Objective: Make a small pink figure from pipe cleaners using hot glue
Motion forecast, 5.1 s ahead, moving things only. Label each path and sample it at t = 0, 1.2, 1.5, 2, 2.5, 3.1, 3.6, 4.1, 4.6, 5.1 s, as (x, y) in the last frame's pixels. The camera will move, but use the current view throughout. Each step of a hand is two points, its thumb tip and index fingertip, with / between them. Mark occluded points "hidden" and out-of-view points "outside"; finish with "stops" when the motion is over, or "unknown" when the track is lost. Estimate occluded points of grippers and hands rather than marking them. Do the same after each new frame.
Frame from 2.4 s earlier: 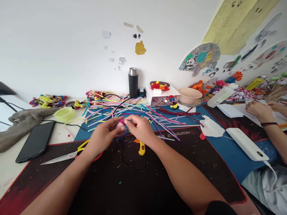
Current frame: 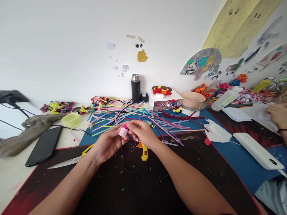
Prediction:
small pink pipe cleaner figure: (124, 130) (127, 130) (127, 130) (128, 130) (127, 130) (123, 127) stops
left hand: (125, 129)/(128, 126) (126, 129)/(129, 125) (132, 132)/(132, 127) (132, 136)/(132, 122) (130, 135)/(129, 128) (125, 128)/(124, 122) (127, 129)/(125, 121) (124, 126)/(124, 121) (128, 129)/(124, 123) (127, 128)/(125, 123)
right hand: (126, 124)/(123, 126) (127, 122)/(129, 125) (127, 123)/(129, 127) (128, 122)/(130, 126) (128, 122)/(129, 127) (123, 127)/(124, 126) stops

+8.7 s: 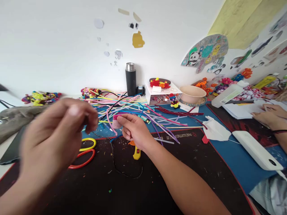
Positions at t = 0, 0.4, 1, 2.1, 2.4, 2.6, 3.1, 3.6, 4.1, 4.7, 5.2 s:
small pink pipe cleaner figure: (116, 121) (116, 122) (108, 120) (111, 122) (110, 122) (110, 122) (113, 125) (106, 121) (101, 117) (112, 121) (111, 121)
left hand: (82, 117)/(85, 120) (111, 119)/(114, 122) (109, 120)/(111, 115) (113, 124)/(113, 117) (108, 121)/(113, 116) (108, 121)/(111, 117) (117, 125)/(118, 120) (106, 122)/(109, 115) (100, 116)/(102, 111) (108, 122)/(113, 114) (112, 125)/(112, 113)
right hand: (114, 116)/(115, 120) (114, 117)/(115, 121) (113, 120)/(111, 122) (112, 122)/(115, 121) (111, 123)/(116, 122) (112, 122)/(114, 122) (110, 122)/(113, 123) (118, 114)/(122, 126) (114, 119)/(118, 129) (113, 119)/(117, 119) (115, 118)/(117, 120)

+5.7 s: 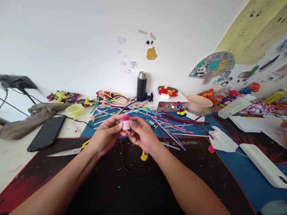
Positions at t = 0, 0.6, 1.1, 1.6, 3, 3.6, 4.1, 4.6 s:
left hand: (127, 124)/(127, 117) (125, 125)/(127, 116) (125, 119)/(124, 110) (126, 121)/(127, 112) (129, 122)/(129, 117) (130, 122)/(129, 117) (130, 123)/(128, 119) (127, 122)/(127, 117)
right hand: (130, 121)/(129, 122) (130, 120)/(129, 124) (134, 115)/(131, 122) (129, 118)/(131, 130) (129, 120)/(130, 131) (129, 120)/(130, 131) (128, 121)/(131, 131) (131, 119)/(127, 130)

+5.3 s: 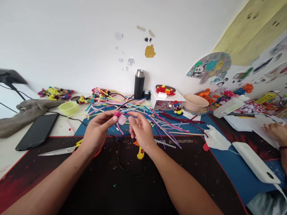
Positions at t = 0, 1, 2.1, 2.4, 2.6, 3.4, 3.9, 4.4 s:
left hand: (119, 118)/(117, 114) (121, 119)/(120, 115) (116, 115)/(116, 110) (119, 117)/(120, 112) (118, 117)/(120, 113) (123, 124)/(124, 112) stops
right hand: (129, 117)/(126, 117) (119, 125)/(122, 117) (125, 117)/(122, 125) (122, 120)/(121, 127) (123, 120)/(123, 129) (125, 118)/(128, 130) (123, 120)/(128, 130) (123, 120)/(126, 131)

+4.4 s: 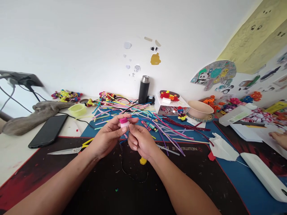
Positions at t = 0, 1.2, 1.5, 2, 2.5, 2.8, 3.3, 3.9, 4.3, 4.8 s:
left hand: (129, 127)/(130, 116) (124, 126)/(130, 117) (125, 126)/(130, 117) (124, 124)/(129, 116) (125, 122)/(129, 115) (125, 123)/(128, 114) (127, 122)/(129, 115) stops

